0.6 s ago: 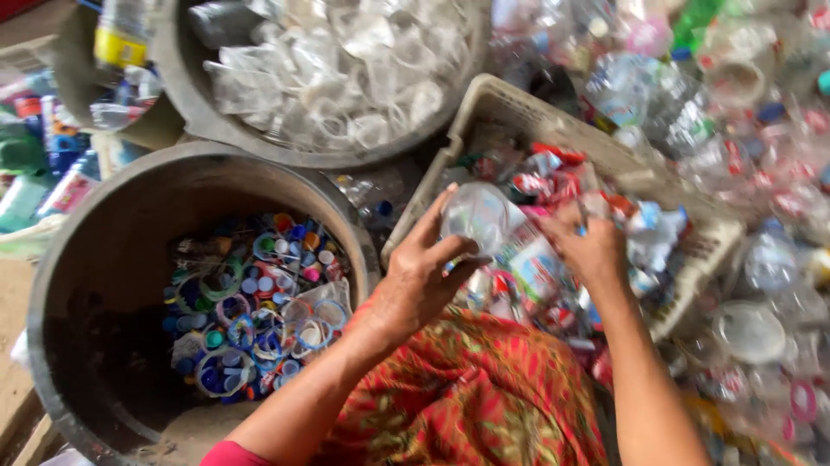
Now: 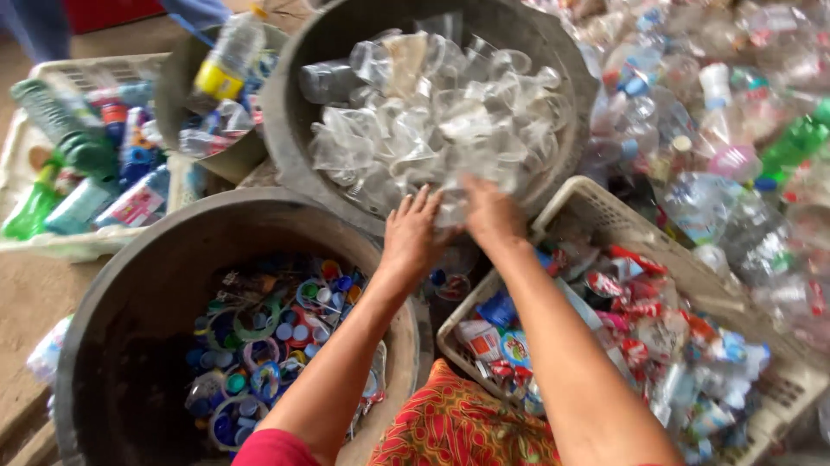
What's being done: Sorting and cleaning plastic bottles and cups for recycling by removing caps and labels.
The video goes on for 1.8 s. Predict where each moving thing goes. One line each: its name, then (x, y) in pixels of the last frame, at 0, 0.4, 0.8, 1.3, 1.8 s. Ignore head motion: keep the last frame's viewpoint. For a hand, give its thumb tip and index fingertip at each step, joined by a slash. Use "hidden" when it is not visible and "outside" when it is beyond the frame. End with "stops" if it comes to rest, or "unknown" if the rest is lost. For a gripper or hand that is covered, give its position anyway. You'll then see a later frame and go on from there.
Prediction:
blue and yellow utility knife: hidden (532, 310) outside outside outside
left hand: (457, 233)/(444, 190) (443, 214)/(438, 199) (607, 410)/(616, 397) outside outside
right hand: (467, 197)/(459, 178) (544, 245)/(531, 245) outside outside outside

